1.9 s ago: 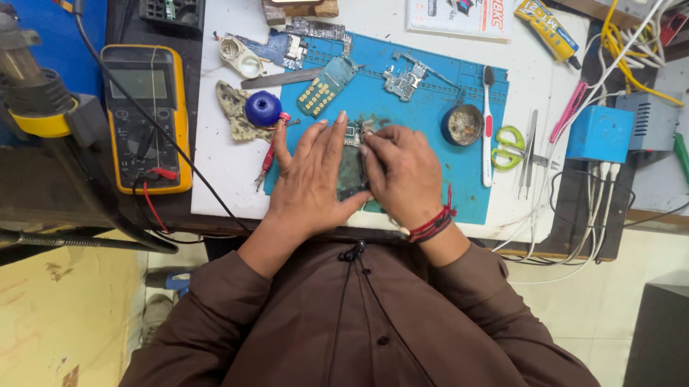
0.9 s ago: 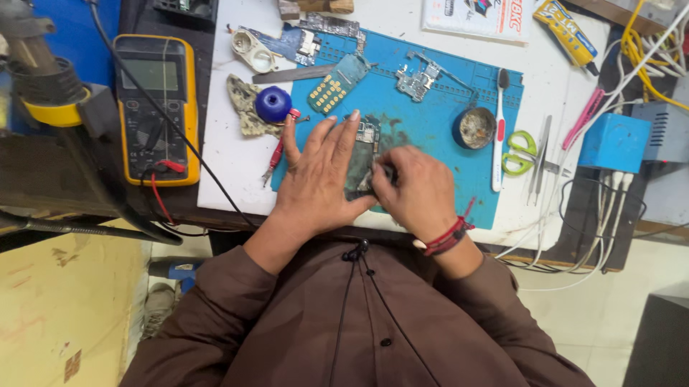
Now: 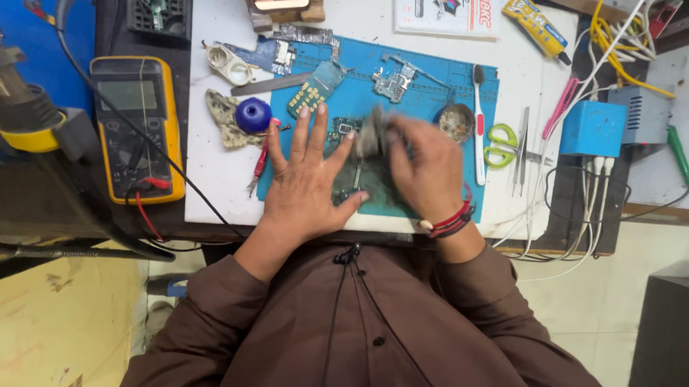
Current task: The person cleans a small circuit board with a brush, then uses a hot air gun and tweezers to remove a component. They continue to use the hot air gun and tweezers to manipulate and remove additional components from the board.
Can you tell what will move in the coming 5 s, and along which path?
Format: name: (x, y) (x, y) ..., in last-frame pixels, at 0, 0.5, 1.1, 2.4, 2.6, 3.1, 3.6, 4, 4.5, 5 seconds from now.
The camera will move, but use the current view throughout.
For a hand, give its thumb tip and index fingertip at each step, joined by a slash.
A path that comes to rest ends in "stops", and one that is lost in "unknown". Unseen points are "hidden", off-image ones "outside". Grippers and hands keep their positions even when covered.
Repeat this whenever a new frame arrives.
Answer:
small green L-shaped circuit board: (354, 151) (369, 149) (369, 149) (364, 152) (364, 152) (361, 152) (366, 150) stops
crumpled gray cleaning rag: (371, 133) (382, 106) stops
white and red toothbrush: (479, 124) (482, 119) (437, 144) (415, 162) (417, 162) (405, 169) (419, 165) (509, 142) (540, 133) (542, 131)
left hand: (365, 195)/(350, 134) (362, 193)/(350, 160) (347, 176)/(341, 169) (351, 176)/(338, 177) (349, 176)/(336, 177) (348, 176)/(337, 177) (351, 177)/(344, 169) (343, 179)/(345, 165) (337, 176)/(345, 164) (357, 184)/(343, 168)
right hand: (393, 134)/(391, 120) (486, 113)/(495, 108) (437, 153)/(440, 139) (411, 175)/(400, 163) (409, 179)/(402, 166) (400, 185)/(394, 173) (411, 172)/(410, 159) (502, 137)/(504, 128) (515, 142)/(529, 144) (526, 139)/(539, 141)

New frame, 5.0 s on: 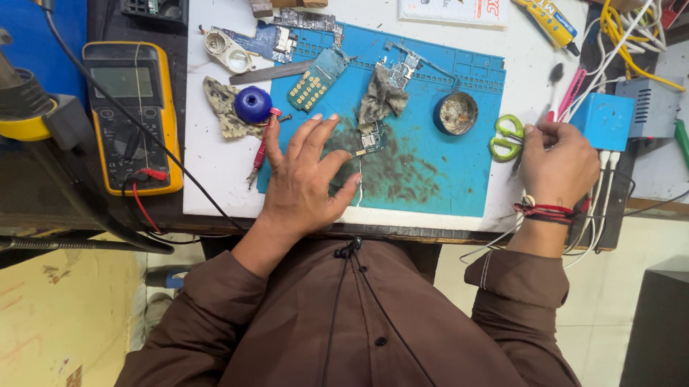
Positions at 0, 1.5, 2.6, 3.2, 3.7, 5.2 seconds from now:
left hand: (356, 179)/(342, 163) (373, 198)/(357, 157) stops
right hand: (531, 129)/(545, 131) (388, 160)/(392, 154) (389, 161)/(392, 153) (389, 160)/(393, 154) (388, 162)/(392, 157) (384, 165)/(390, 158)

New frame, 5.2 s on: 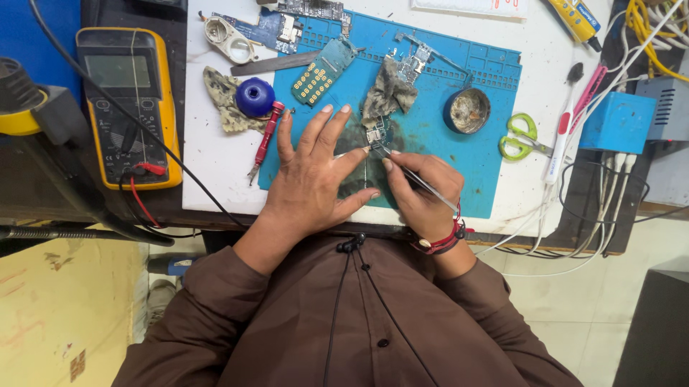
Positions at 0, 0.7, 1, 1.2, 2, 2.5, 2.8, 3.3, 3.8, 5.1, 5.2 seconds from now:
crumpled gray cleaning rag: (388, 92) (388, 92) (388, 92) (388, 92) (388, 92) (388, 92) (388, 92) (388, 92) (388, 92) (382, 97) (400, 82)
metal tweezers: (422, 181) (422, 179) (422, 179) (419, 178) (422, 179) (421, 181) (422, 181) (420, 184) (424, 186) (407, 109) (418, 108)
left hand: (378, 193)/(362, 154) (376, 192)/(361, 152) (376, 193)/(360, 154) (377, 193)/(361, 154) (376, 192)/(361, 152) (377, 193)/(360, 154) (377, 192)/(361, 153) (375, 192)/(360, 154) (370, 185)/(361, 163) (356, 167)/(349, 142) (353, 164)/(355, 147)
right hand: (390, 161)/(396, 154) (389, 161)/(394, 155) (389, 161)/(393, 154) (388, 162)/(393, 154) (390, 161)/(396, 153) (391, 162)/(396, 157) (390, 162)/(396, 157) (389, 161)/(395, 158) (388, 169)/(400, 161) (379, 108)/(398, 82) (405, 85)/(412, 69)

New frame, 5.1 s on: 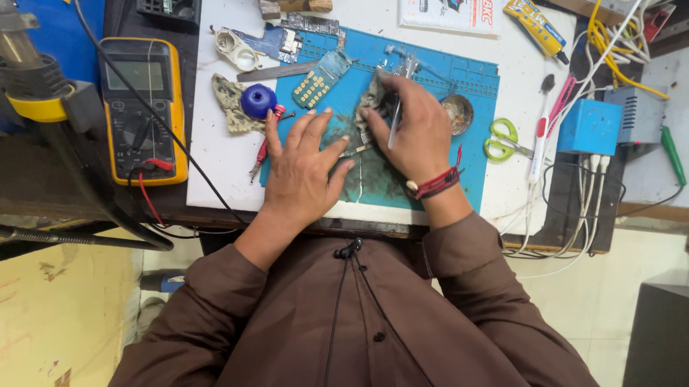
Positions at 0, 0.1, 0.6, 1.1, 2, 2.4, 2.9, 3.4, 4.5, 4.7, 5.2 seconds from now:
small green L-shaped circuit board: (364, 142) (366, 138) (356, 155) (352, 138) (358, 144) stops
crumpled gray cleaning rag: (376, 99) (392, 87) (414, 46) stops
metal tweezers: (398, 110) (409, 109) (389, 154) (397, 156) (407, 164) (401, 164) (400, 164) stops
left hand: (352, 164)/(345, 141) (349, 161)/(351, 146) (333, 146)/(326, 131) (352, 169)/(345, 144) stops
right hand: (373, 109)/(391, 85) (397, 88)/(402, 73) (368, 163)/(373, 141) (371, 152)/(381, 138) (380, 153)/(384, 142) (373, 152)/(377, 143) (372, 152)/(375, 144) (372, 153)/(375, 146) (371, 153)/(373, 146) (370, 152)/(375, 143) (370, 153)/(373, 149)

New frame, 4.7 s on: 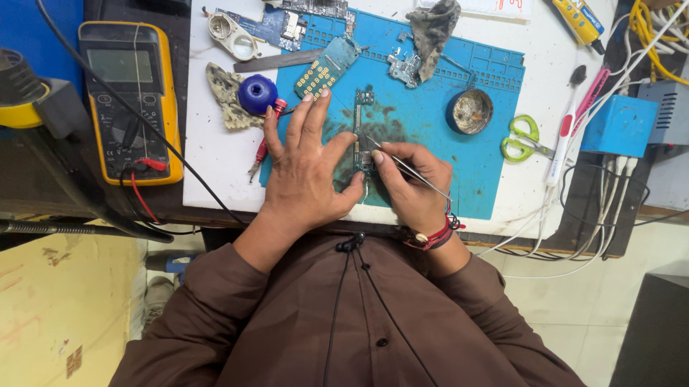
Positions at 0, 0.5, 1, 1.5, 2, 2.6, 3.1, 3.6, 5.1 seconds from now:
metal tweezers: (409, 169) (408, 174) (407, 173) (408, 181) (413, 189) (413, 189) (359, 263) (347, 215) hidden
black and yellow hot air gun: (17, 112) (17, 112) (17, 112) (17, 112) (17, 112) (23, 117) (44, 151) (360, 193) (251, 82)
left hand: (359, 175)/(348, 142) (360, 176)/(349, 142) (358, 175)/(347, 142) (362, 178)/(358, 168) (360, 204)/(345, 198) (76, 201)/(37, 195) (92, 215)/(60, 190) (357, 333)/(342, 313) (229, 41)/(233, 66)
right hand: (379, 155)/(384, 146) (379, 157)/(381, 152) (377, 158)/(381, 151) (378, 175)/(389, 164) (380, 196)/(387, 190) (396, 175)/(387, 158) (336, 262)/(339, 257) (327, 219)/(330, 203) (652, 227)/(665, 199)

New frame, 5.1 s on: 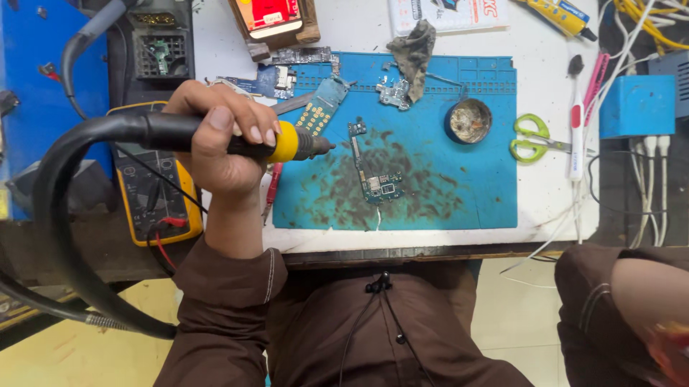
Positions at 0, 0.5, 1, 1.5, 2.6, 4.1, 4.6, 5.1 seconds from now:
black and yellow hot air gun: (248, 139) (272, 166) (235, 111) (312, 124) (304, 130) (298, 129) stops
left hand: (218, 111)/(227, 130) (249, 133)/(255, 144) (204, 80)/(216, 97) (325, 74)/(314, 95) (314, 90)/(306, 111) (308, 89)/(299, 115) stops

